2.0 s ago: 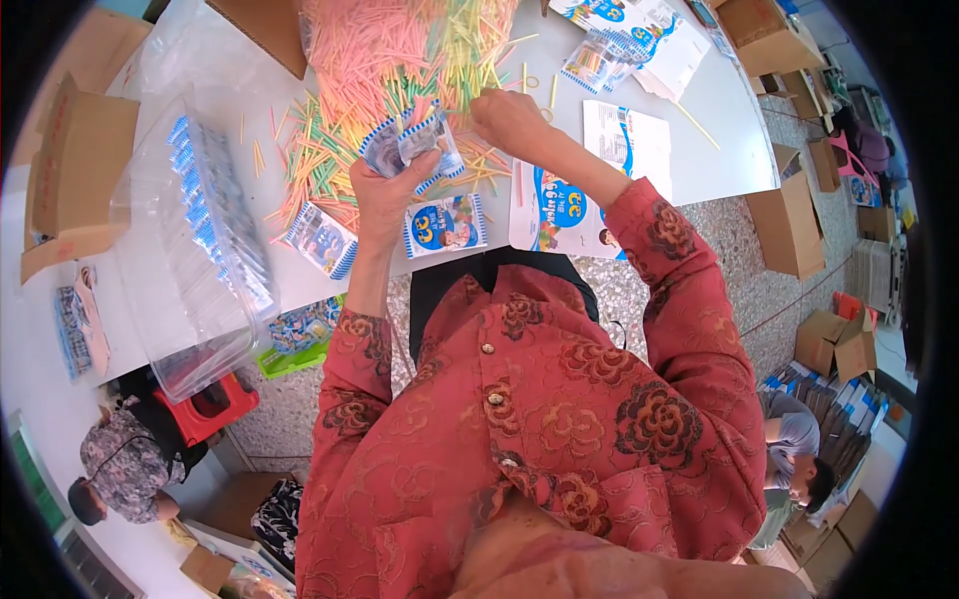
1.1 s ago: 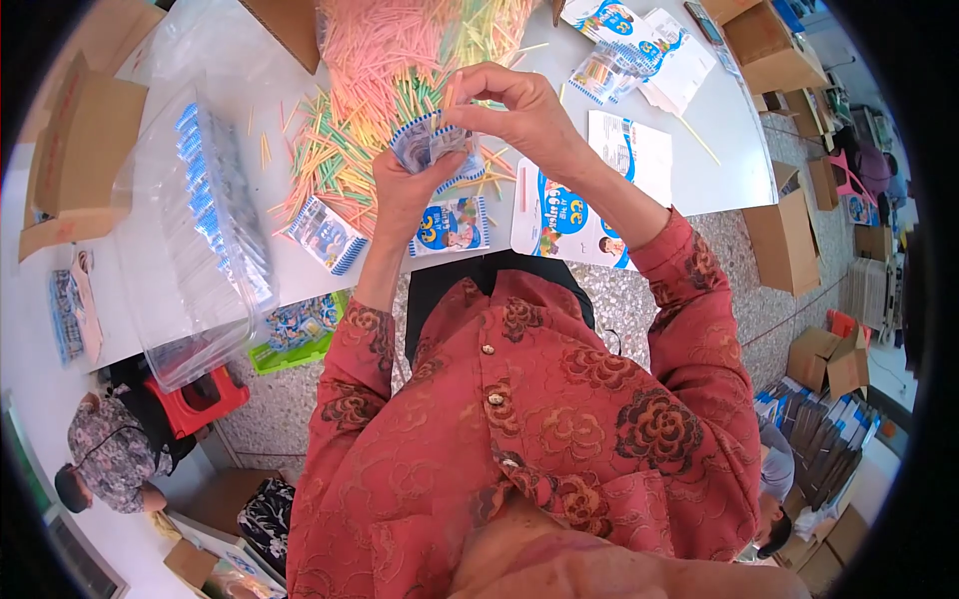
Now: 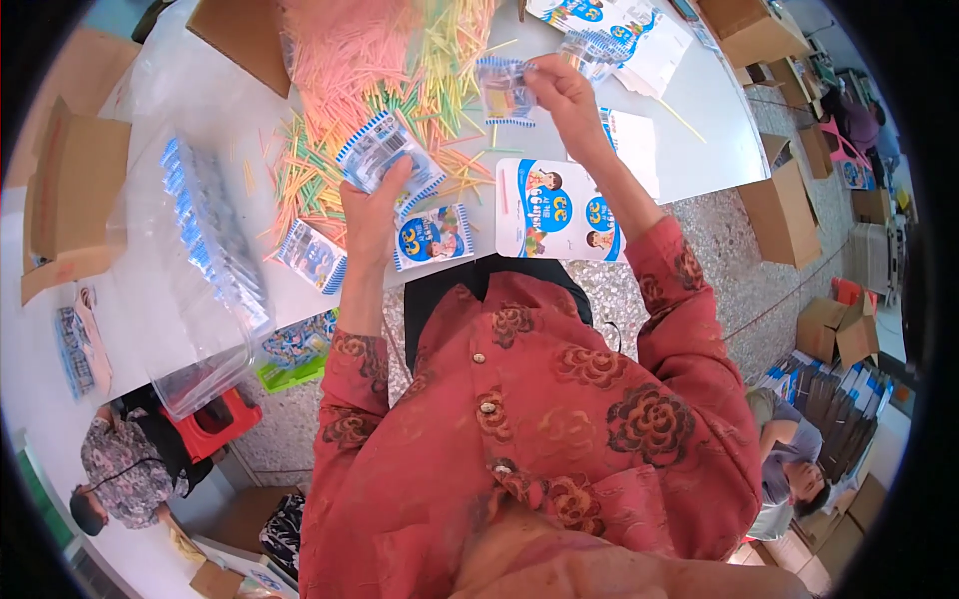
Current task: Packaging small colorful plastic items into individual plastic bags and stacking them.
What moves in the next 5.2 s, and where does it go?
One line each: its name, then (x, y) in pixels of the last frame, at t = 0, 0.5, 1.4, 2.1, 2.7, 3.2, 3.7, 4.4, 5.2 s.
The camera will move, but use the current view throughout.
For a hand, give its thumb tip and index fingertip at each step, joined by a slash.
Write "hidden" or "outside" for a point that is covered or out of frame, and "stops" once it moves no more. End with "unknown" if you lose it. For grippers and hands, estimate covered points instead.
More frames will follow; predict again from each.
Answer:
stack of empty blue-striped plastic bags: (384, 156) (401, 156) (389, 188) (382, 193) (369, 211) (358, 222) (385, 211) (408, 245) (348, 244)
small blue-striped plastic bag: (505, 91) (573, 63) (555, 64) (555, 64) (544, 69) (543, 80) (568, 87) stops
small blue-striped plastic bag: hidden hidden (424, 178) (413, 183) (407, 201) (396, 210) (418, 198) (450, 233) (395, 231)
left hand: (402, 160)/(396, 144) (420, 163)/(414, 147) (424, 191)/(420, 181) (417, 193)/(405, 184) (409, 206)/(390, 194) (401, 212)/(382, 198) (425, 207)/(413, 201) (442, 253)/(438, 236) (386, 246)/(369, 229)
right hand: (525, 79)/(519, 74) (583, 50)/(595, 35) (452, 167)/(444, 151) (551, 35)/(553, 31) (537, 47)/(544, 32) (560, 49)/(563, 44) (481, 158)/(471, 127) (460, 230)/(456, 212) (471, 301)/(463, 295)

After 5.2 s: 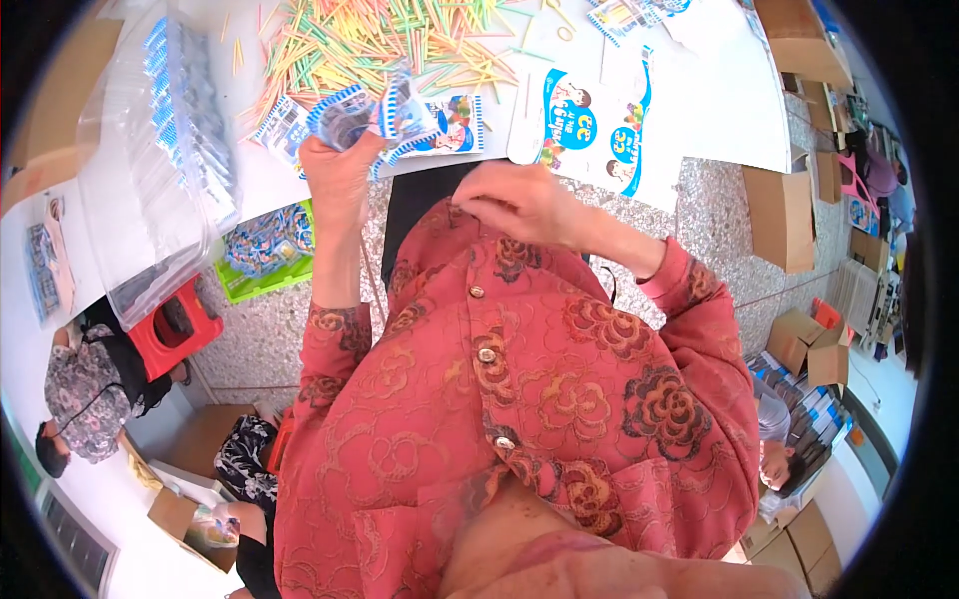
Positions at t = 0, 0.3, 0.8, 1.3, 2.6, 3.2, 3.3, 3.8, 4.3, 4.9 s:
stack of empty blue-striped plastic bags: (343, 118) (332, 126) (339, 130) (389, 123) (438, 170) (439, 157) (415, 148) (350, 159) (347, 151) (377, 140)
small blue-striped plastic bag: (402, 111) (391, 111) (401, 120) (454, 120) (477, 164) (471, 143) (454, 128) (391, 133) (388, 125) (413, 122)
left hand: (387, 126)/(371, 105) (379, 131)/(355, 103) (379, 127)/(362, 108) (434, 137)/(417, 105) (463, 169)/(458, 152) (467, 163)/(460, 147) (442, 154)/(434, 137) (391, 149)/(377, 126) (387, 140)/(373, 119) (410, 137)/(402, 116)
right hand: (475, 205)/(467, 196) (478, 170)/(469, 154) (469, 194)/(466, 186) (506, 66)/(506, 36) (518, 182)/(503, 168) (496, 144)/(490, 132) (506, 91)/(504, 72) (470, 73)/(486, 41) (494, 129)/(490, 102) (513, 44)/(517, 32)

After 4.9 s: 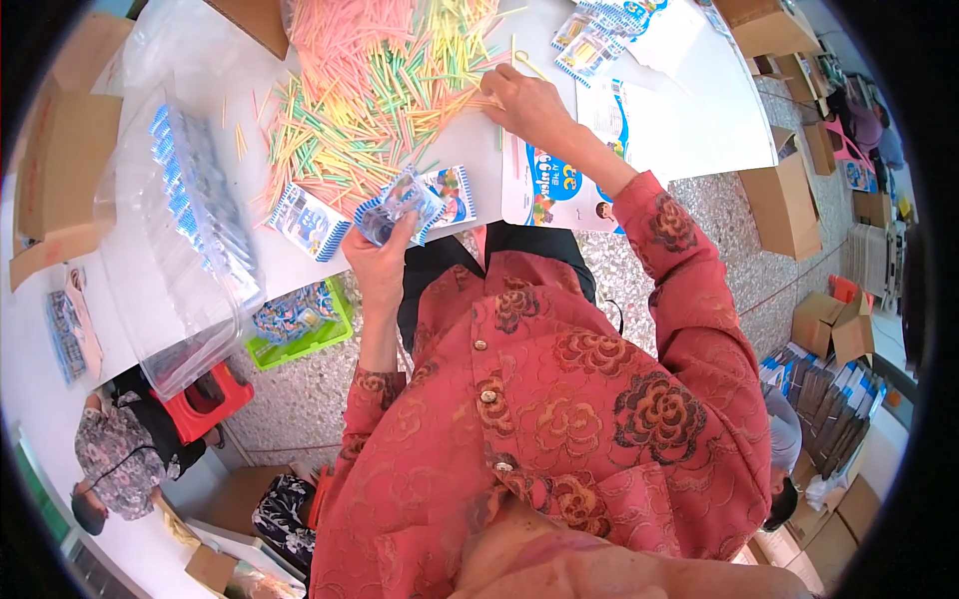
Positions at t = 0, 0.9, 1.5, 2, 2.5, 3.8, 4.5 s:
stack of empty blue-striped plastic bags: (381, 220) (396, 206) (396, 206) (396, 206) hidden (410, 171) (445, 139)
small blue-striped plastic bag: (411, 199) (424, 185) (425, 186) (424, 187) hidden (451, 156) (479, 132)
bunch of colorful plastic sticks: hidden (442, 99) (467, 72) (482, 55) (464, 57) (502, 81) (511, 73)
left hand: (410, 214)/(399, 194) (425, 202)/(414, 187) stops
right hand: (490, 104)/(491, 92) (460, 107)/(450, 100) (479, 87)/(474, 72) (470, 76)/(493, 52) (479, 70)/(470, 65) (505, 80)/(498, 70) (496, 90)/(490, 93)

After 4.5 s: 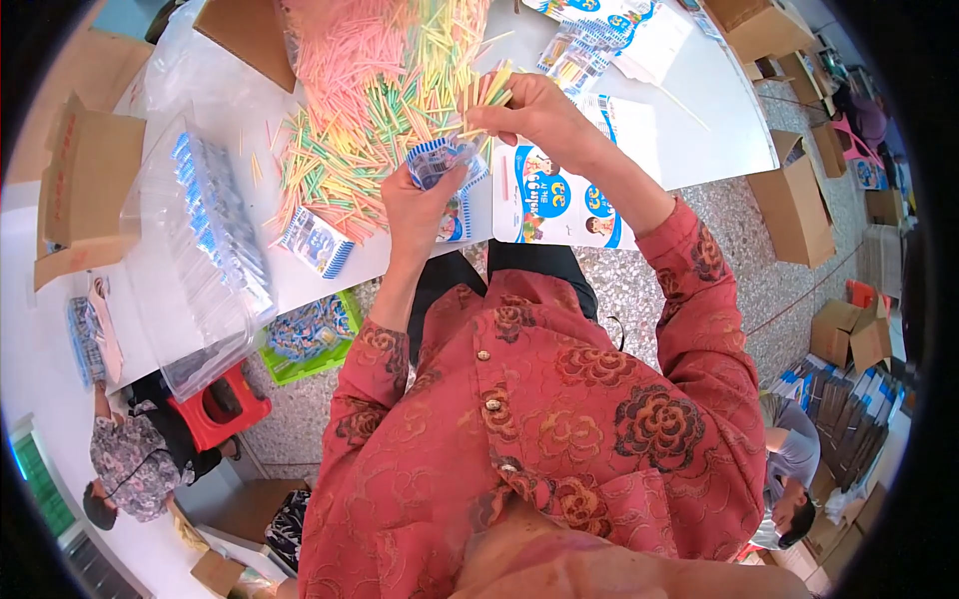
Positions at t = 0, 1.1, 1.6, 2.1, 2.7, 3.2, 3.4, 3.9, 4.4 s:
stack of empty blue-striped plastic bags: (433, 165) (425, 152) (429, 152) (420, 154) (405, 162) (411, 164) (421, 163) (415, 164) (404, 166)
small blue-striped plastic bag: (465, 156) (461, 150) (466, 151) (460, 153) (448, 157) (450, 159) (460, 157) (454, 159) (502, 104)
bunch of colorful plastic sticks: (482, 99) (454, 90) (454, 93) (445, 124) hidden hidden hidden hidden hidden
bunch of colorful plastic sticks: hidden hidden hidden hidden (493, 90) (491, 69) (467, 99) (445, 129) hidden
left hand: (459, 167)/(453, 160) (455, 158)/(450, 147) (460, 161)/(454, 148) (455, 159)/(449, 147) (441, 166)/(432, 151) (444, 168)/(437, 155) (452, 167)/(447, 155) (449, 170)/(443, 155) (428, 160)/(435, 161)
right hand: (469, 117)/(466, 119) (454, 80)/(428, 91) (448, 80)/(417, 90) (441, 111)/(419, 107) (507, 123)/(501, 114) (489, 86)/(491, 79) (458, 112)/(451, 101) (457, 118)/(448, 104) (510, 86)/(503, 78)

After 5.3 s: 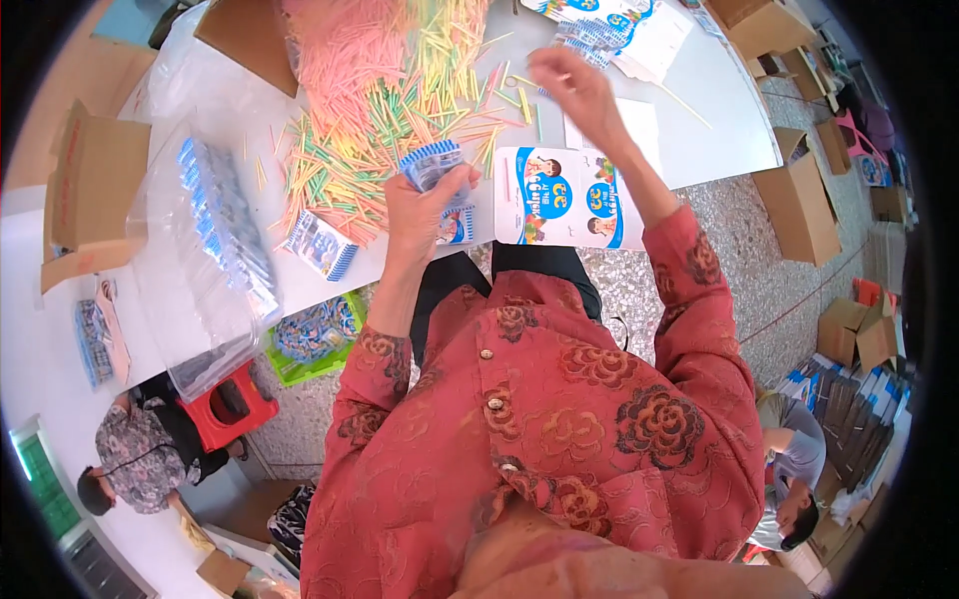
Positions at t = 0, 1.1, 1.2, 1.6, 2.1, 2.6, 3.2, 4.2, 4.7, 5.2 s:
stack of empty blue-striped plastic bags: (435, 168) (426, 188) (420, 188) (411, 197) (417, 219) (381, 225) (382, 223) stops
small blue-striped plastic bag: hidden (459, 169) (459, 164) (447, 192) (450, 210) (415, 199) (417, 195) (424, 198) stops
bunch of colorful plastic sticks: hidden hidden hidden hidden hidden hidden (499, 89) (483, 98) (463, 118) (460, 126)
left hand: (462, 170)/(462, 166) (454, 193)/(450, 184) (452, 191)/(448, 180) (448, 198)/(442, 188) (450, 221)/(439, 213) (418, 220)/(403, 199) (419, 217)/(408, 197) (427, 220)/(414, 196) stops
right hand: (536, 81)/(537, 67) (464, 171)/(461, 157) (463, 171)/(456, 151) (461, 188)/(450, 170) (465, 202)/(463, 194) (526, 74)/(506, 67) (503, 86)/(513, 81) (503, 100)/(494, 98) (483, 132)/(469, 116) (487, 140)/(469, 124)

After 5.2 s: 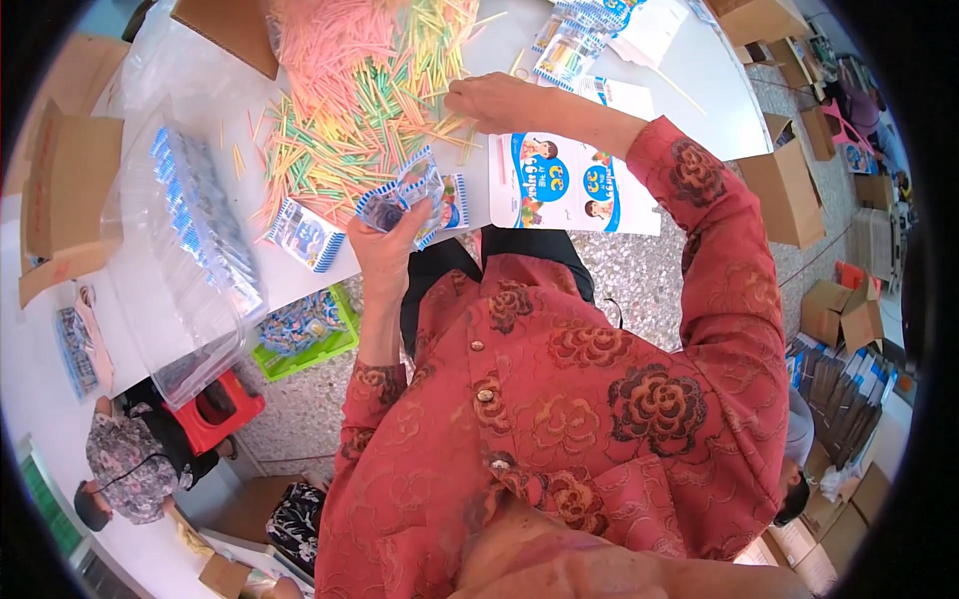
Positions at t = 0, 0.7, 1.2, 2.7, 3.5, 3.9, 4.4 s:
stack of empty blue-striped plastic bags: (382, 210) (377, 212) (385, 206) (407, 169) (400, 176) (418, 171) (431, 180)
small blue-striped plastic bag: (420, 180) (415, 183) (426, 177) (442, 159) (511, 75) (552, 61) (545, 62)
bunch of colorful plastic sticks: (451, 106) (453, 98) (498, 59) (440, 119) hidden hidden hidden
left hand: (424, 202)/(410, 178) (419, 204)/(404, 180) (426, 199)/(412, 175) (444, 169)/(440, 160) (408, 160)/(422, 157) (434, 168)/(437, 160) (457, 182)/(447, 176)
right hand: (479, 121)/(460, 104) (471, 114)/(463, 106) (488, 71)/(491, 71) (439, 131)/(422, 112) (526, 64)/(525, 57) (569, 42)/(571, 32) (458, 183)/(456, 156)

